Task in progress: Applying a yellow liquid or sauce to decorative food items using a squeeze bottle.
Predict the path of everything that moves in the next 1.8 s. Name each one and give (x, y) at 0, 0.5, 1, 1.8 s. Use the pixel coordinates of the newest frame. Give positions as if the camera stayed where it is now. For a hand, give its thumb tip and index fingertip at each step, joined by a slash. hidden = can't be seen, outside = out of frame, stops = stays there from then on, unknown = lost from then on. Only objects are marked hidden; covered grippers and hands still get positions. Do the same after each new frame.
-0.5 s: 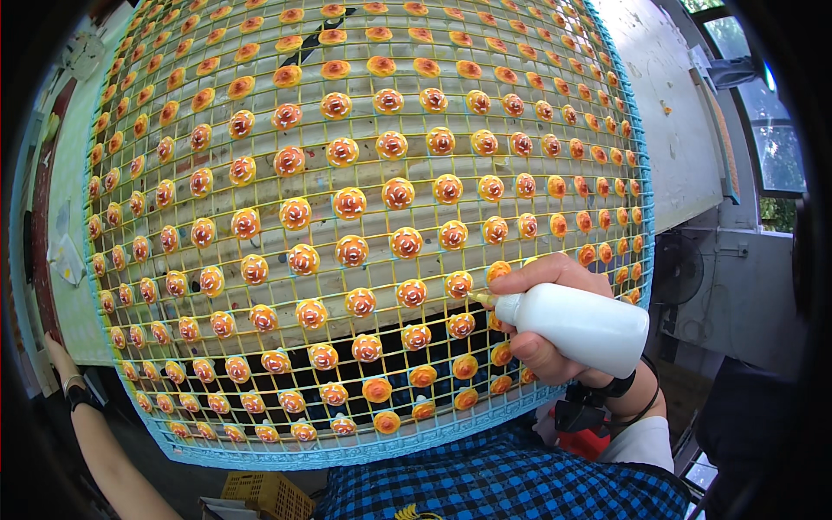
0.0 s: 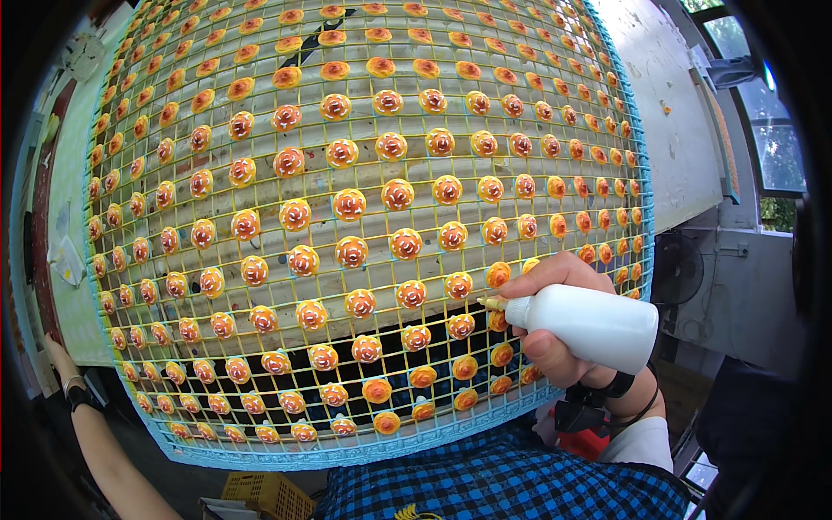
white squeeze bottle: (585, 325) (584, 321) (589, 318) (604, 315)
right hand: (524, 347)/(520, 296) (524, 337)/(521, 294) (527, 329)/(525, 289) (549, 319)/(545, 277)

